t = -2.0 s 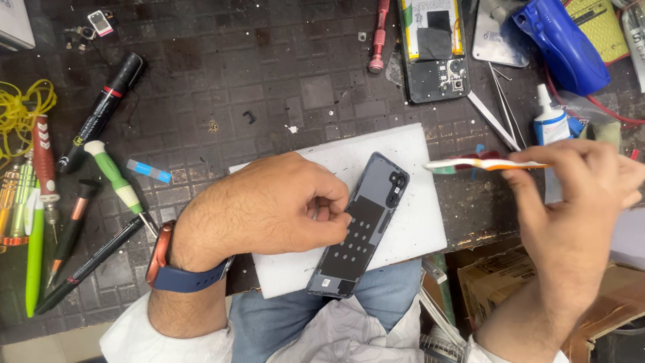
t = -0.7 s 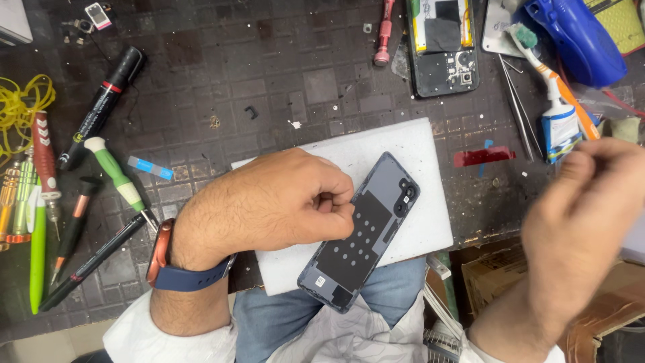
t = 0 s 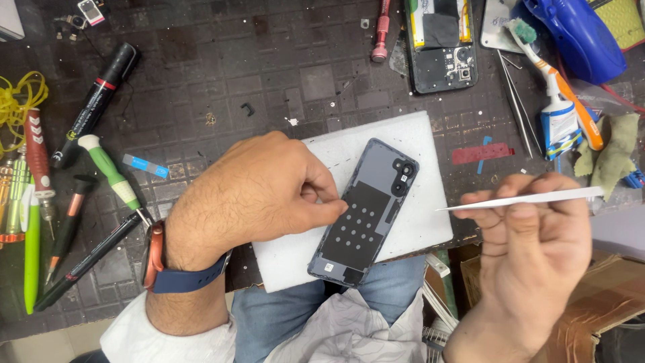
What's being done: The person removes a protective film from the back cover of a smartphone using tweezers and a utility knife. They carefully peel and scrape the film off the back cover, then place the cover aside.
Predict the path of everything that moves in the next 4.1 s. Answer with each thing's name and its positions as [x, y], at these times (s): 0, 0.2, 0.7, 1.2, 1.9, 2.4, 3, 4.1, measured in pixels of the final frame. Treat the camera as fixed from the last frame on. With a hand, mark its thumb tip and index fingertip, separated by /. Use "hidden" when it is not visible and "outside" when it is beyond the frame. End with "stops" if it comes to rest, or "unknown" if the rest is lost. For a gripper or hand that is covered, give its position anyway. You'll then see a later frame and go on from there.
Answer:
silver straight tweezers: [522, 200] [504, 209] [458, 220] [390, 213] [388, 211] [376, 206] [348, 200] [348, 200]
left hand: [333, 211]/[327, 205] [335, 217]/[316, 205] [378, 201]/[374, 190] [371, 211]/[375, 200] [338, 242]/[375, 177] [338, 238]/[370, 174] [338, 236]/[369, 174] [342, 238]/[374, 171]
right hand: [523, 199]/[527, 199] [498, 206]/[510, 201] [454, 214]/[474, 210] [388, 227]/[399, 218] [373, 212]/[380, 201] [362, 206]/[370, 200] [359, 214]/[358, 202] [356, 213]/[357, 197]

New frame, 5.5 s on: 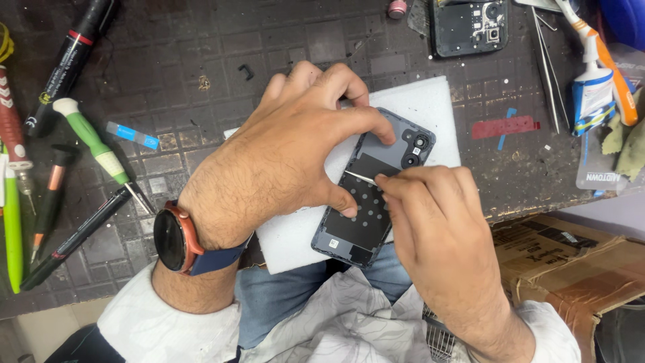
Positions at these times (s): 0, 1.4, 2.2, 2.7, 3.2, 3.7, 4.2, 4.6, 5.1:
silver straight tweezers: [371, 180] [429, 204] [428, 203] [417, 198] [412, 207] [409, 210] [400, 200] stops
left hand: [350, 219]/[391, 146] [372, 195]/[367, 181] [372, 193]/[371, 180] [364, 209]/[370, 180] [364, 210]/[370, 177] [356, 218]/[368, 177] stops
right hand: [390, 200]/[385, 179] [456, 224]/[449, 203] [453, 229]/[446, 204] [438, 214]/[446, 204] [432, 226]/[440, 208] [410, 224]/[420, 209] [402, 211]/[411, 199] [399, 209]/[409, 201] [395, 209]/[407, 201]

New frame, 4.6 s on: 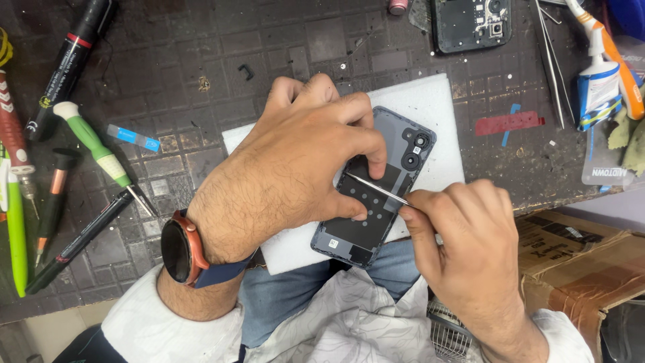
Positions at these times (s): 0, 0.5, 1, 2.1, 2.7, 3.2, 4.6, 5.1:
silver straight tweezers: [402, 201] [402, 200] [411, 207] [398, 187] [414, 184] [414, 185] [415, 191] [415, 193]
left hand: [360, 221]/[369, 180] [362, 222]/[370, 180] [365, 223]/[371, 179] [360, 225]/[372, 174] stops
right hand: [404, 211]/[413, 202] [400, 211]/[412, 202] [396, 211]/[412, 196] [399, 200]/[408, 190] [398, 189]/[411, 173] [397, 193]/[413, 180] [396, 199]/[410, 182] [398, 198]/[416, 188]

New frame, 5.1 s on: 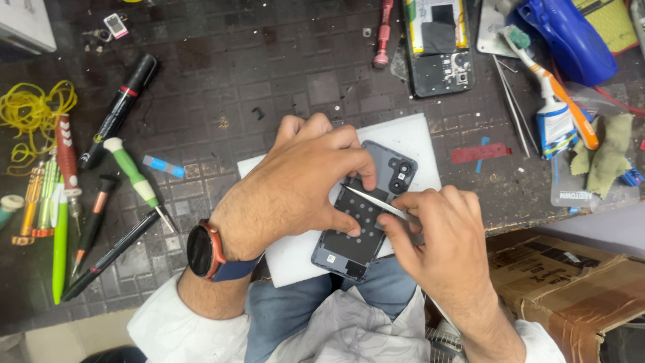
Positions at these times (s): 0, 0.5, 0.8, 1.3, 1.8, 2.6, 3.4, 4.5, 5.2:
silver straight tweezers: [399, 213] [398, 209] [398, 210] [400, 211] [396, 207] [394, 201] [402, 203] [395, 232] [394, 233]
gray smartphone back cover: [365, 211] [364, 211] [364, 213] [364, 212] [364, 212] [363, 212] [364, 213] [355, 238] [354, 239]
white foam pad: [343, 200] [343, 200] [343, 200] [343, 200] [343, 200] [343, 200] [343, 200] [336, 226] [335, 226]
left hand: [351, 241]/[361, 192] [351, 244]/[362, 195] [351, 245]/[361, 194] [353, 244]/[363, 193] [352, 244]/[362, 193] [350, 247]/[377, 153] [352, 242]/[376, 131] [340, 255]/[371, 180] [341, 255]/[370, 180]
right hand: [384, 217]/[399, 208] [388, 216]/[402, 205] [385, 217]/[399, 205] [387, 217]/[402, 207] [390, 216]/[405, 211] [394, 211]/[405, 202] [389, 211]/[403, 198] [382, 237]/[400, 222] [383, 238]/[398, 225]

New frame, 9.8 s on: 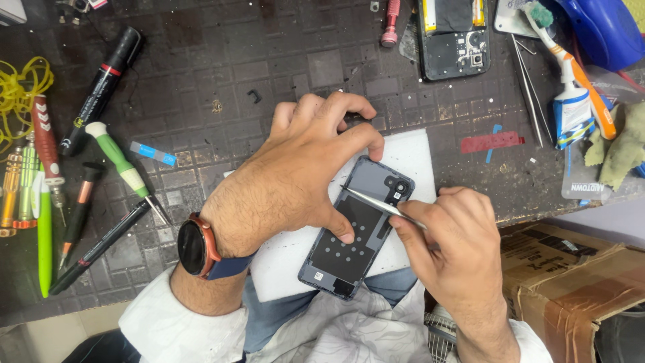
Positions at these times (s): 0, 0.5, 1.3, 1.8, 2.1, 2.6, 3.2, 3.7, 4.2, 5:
silver straight tweezers: [399, 213] [395, 211] [403, 217] [398, 215] [396, 210] [389, 208] [399, 216] [394, 203] [396, 209] [387, 206]

